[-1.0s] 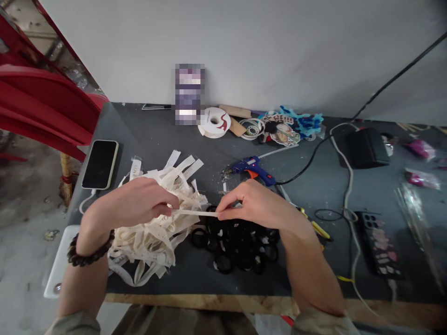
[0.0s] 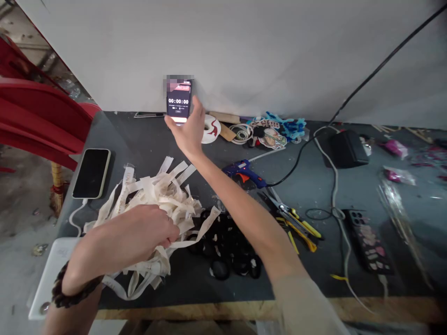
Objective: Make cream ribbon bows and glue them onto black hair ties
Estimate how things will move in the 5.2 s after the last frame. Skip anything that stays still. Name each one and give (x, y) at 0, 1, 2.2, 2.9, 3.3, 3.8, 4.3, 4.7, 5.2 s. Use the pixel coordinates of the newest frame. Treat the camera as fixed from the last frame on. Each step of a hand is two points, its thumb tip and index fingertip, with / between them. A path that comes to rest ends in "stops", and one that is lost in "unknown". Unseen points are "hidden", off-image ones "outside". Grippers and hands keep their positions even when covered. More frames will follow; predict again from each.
cream ribbon strip: (191, 242) hidden (175, 221) (196, 226) (204, 223) (204, 219) (201, 217) (196, 216) (208, 222)
right hand: (170, 118)/(191, 98) (173, 105)/(194, 95) (168, 198)/(170, 223) (218, 217)/(217, 230) (232, 217)/(230, 229) (226, 215)/(227, 221) (225, 216)/(224, 222) (222, 216)/(219, 220) (217, 220)/(217, 223)

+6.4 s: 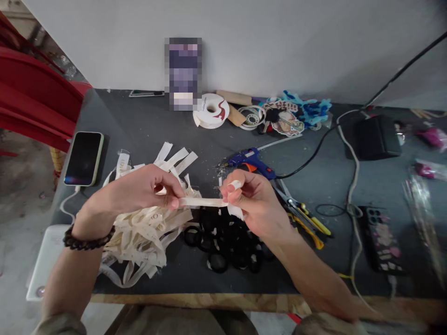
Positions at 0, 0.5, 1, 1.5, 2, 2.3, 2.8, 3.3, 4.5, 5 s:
cream ribbon strip: (204, 202) (206, 213) (209, 213) (215, 209) (215, 209) (209, 210) (205, 210) (200, 206) (202, 202) (204, 203)
left hand: (181, 206)/(178, 211) (178, 214)/(177, 215) (203, 202)/(198, 200) (212, 204)/(203, 204) (213, 210)/(209, 186) (207, 209)/(197, 200) (207, 220)/(202, 197) (205, 215)/(198, 202) (211, 208)/(196, 203) (204, 204)/(198, 202)
right hand: (224, 193)/(235, 198) (223, 212)/(243, 211) (224, 204)/(227, 193) (213, 203)/(217, 196) (212, 197)/(215, 193) (208, 202)/(213, 195) (201, 202)/(213, 196) (195, 204)/(200, 204) (206, 191)/(210, 199) (204, 189)/(210, 187)

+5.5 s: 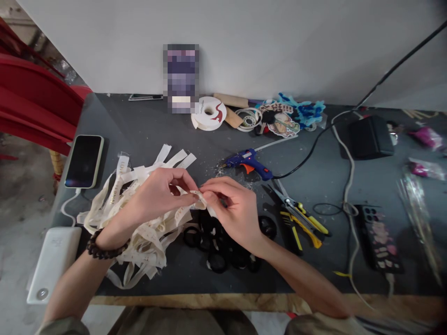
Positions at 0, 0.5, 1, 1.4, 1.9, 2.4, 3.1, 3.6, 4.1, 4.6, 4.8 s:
cream ribbon strip: (200, 197) (198, 193) (197, 194) (197, 193) (197, 212) (187, 219) (187, 222) (190, 211) (191, 216) stops
left hand: (201, 197)/(196, 195) (204, 190)/(198, 193) (200, 190)/(195, 194) (200, 188)/(192, 191) (194, 204)/(188, 207) (184, 213)/(181, 214) (182, 215)/(179, 218) (187, 204)/(180, 206) (190, 209)/(186, 212) stops
right hand: (202, 194)/(199, 194) (206, 191)/(201, 194) (202, 191)/(202, 199) (203, 191)/(200, 191) (178, 114)/(198, 91) (169, 84)/(194, 75) (168, 83)/(196, 78) (168, 83)/(200, 72) (171, 78)/(194, 70) (170, 79)/(195, 71) (169, 78)/(201, 72)

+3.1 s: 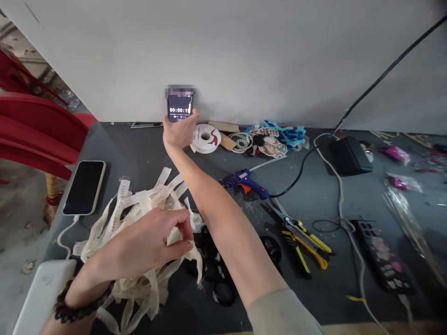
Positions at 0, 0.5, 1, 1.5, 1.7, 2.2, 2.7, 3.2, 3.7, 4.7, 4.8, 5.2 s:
cream ribbon strip: (193, 250) (196, 238) (198, 243) (199, 242) (199, 243) (191, 206) (193, 206) (201, 209) (196, 214) (199, 213) (199, 213) (198, 209)
left hand: (188, 242)/(185, 245) (193, 230)/(186, 233) (197, 235)/(192, 239) (197, 234)/(191, 238) (197, 233)/(190, 237) (187, 202)/(180, 206) (201, 205)/(195, 204) (198, 205)/(199, 206) (198, 212)/(197, 218) (195, 207)/(195, 207) (191, 207)/(193, 210) (187, 203)/(185, 211)
right hand: (170, 113)/(194, 109) (170, 114)/(198, 105) (172, 109)/(192, 103) (171, 111)/(193, 104) (170, 110)/(198, 105) (186, 143)/(182, 155) (202, 209)/(190, 210) (201, 213)/(198, 214) (205, 213)/(197, 213) (206, 212)/(201, 212) (205, 212)/(202, 213) (210, 205)/(214, 212)

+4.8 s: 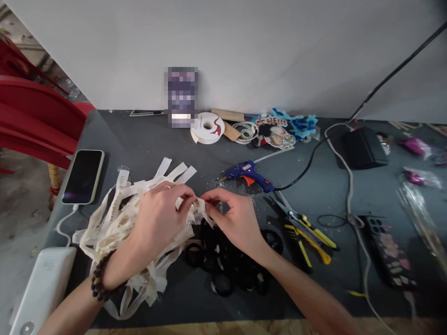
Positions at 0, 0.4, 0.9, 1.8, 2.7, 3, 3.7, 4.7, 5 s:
cream ribbon strip: (198, 205) (197, 200) (203, 200) (203, 199) (199, 211) (197, 204) (197, 202) (195, 275) (194, 264)
left hand: (190, 198)/(192, 201) (186, 193)/(183, 202) (210, 200)/(203, 201) (207, 199)/(202, 199) (198, 195)/(195, 203) (204, 198)/(199, 193) (200, 200)/(195, 204) (191, 262)/(196, 273) (178, 256)/(199, 261)
right hand: (204, 203)/(201, 205) (210, 197)/(214, 203) (207, 196)/(210, 201) (204, 208)/(205, 186) (200, 211)/(200, 215) (204, 198)/(203, 202) (204, 171)/(199, 183) (172, 102)/(195, 89) (172, 103)/(196, 89)

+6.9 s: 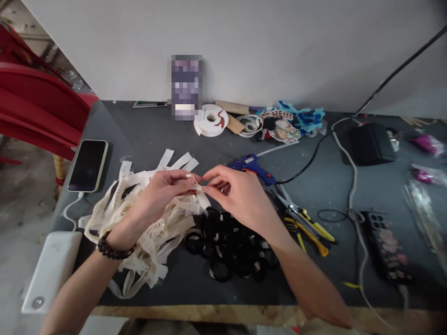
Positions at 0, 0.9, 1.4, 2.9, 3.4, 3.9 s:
cream ribbon strip: (198, 189) (198, 194) (202, 199) (208, 203) (203, 189) (202, 184)
left hand: (201, 179)/(202, 184) (207, 195)/(203, 194) (207, 199)/(203, 206) (214, 201)/(207, 210) (210, 186)/(203, 193) (210, 183)/(203, 184)
right hand: (204, 188)/(202, 184) (204, 195)/(206, 199) (205, 189)/(203, 193) (204, 182)/(205, 193) (209, 186)/(208, 192) (208, 179)/(208, 173)

